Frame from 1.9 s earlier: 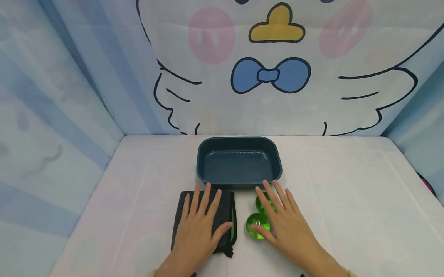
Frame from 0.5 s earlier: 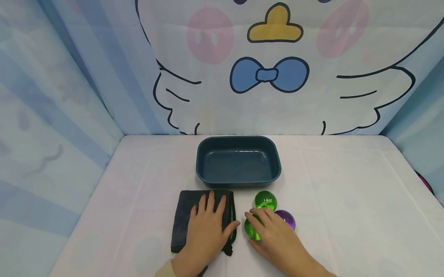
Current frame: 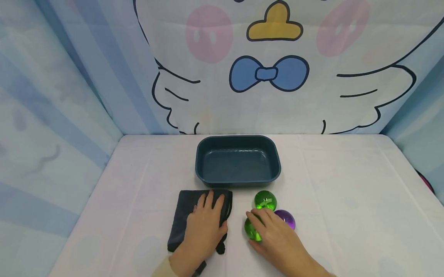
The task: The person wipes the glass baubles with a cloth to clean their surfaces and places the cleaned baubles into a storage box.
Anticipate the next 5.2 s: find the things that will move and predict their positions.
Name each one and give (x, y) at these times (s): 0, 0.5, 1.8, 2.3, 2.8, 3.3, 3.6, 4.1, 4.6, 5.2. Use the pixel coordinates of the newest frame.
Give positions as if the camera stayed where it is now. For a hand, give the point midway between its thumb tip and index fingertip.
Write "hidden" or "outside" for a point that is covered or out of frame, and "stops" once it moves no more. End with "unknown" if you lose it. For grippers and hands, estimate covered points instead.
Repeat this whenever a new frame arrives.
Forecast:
dark gray cloth with green lining: (200, 221) (198, 220) (201, 211) (201, 213) (209, 211) (214, 211) (218, 213) (227, 221) (228, 224) (225, 219)
green glass bauble: (256, 227) (256, 227) (253, 226) (249, 222) (242, 213) (240, 206) (239, 205) (241, 206) (243, 206) (239, 203)
left hand: (226, 207) (221, 209) (207, 198) (208, 195) (213, 196) (214, 197) (219, 199) (221, 202) (228, 198) (224, 192)
right hand: (248, 227) (250, 227) (247, 227) (244, 224) (239, 213) (239, 207) (238, 206) (240, 206) stops

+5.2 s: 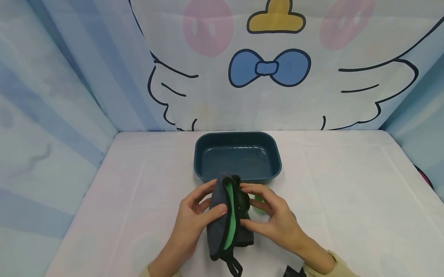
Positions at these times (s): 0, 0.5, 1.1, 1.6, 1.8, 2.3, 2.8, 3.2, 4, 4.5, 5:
green glass bauble: (241, 202) (244, 201) (244, 200) (248, 201) (249, 200) (247, 200) (248, 199) (247, 199) stops
left hand: (225, 191) (228, 194) (227, 193) (231, 199) (233, 197) (229, 193) (233, 198) (232, 197) (229, 196) (228, 194) (227, 193)
right hand: (243, 204) (244, 198) (246, 201) (248, 197) (249, 194) (246, 200) (249, 196) (247, 199) (247, 196) (246, 195) (247, 199)

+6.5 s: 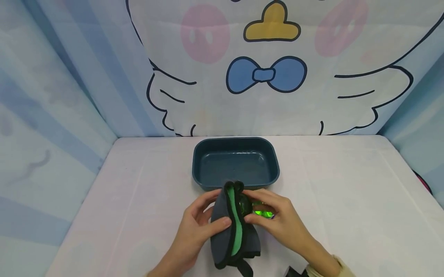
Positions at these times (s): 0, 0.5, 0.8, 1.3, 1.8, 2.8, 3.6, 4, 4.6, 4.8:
right hand: (245, 203) (244, 207) (246, 208) (246, 206) (245, 213) (243, 208) (244, 202) (244, 204) (243, 205) (242, 207)

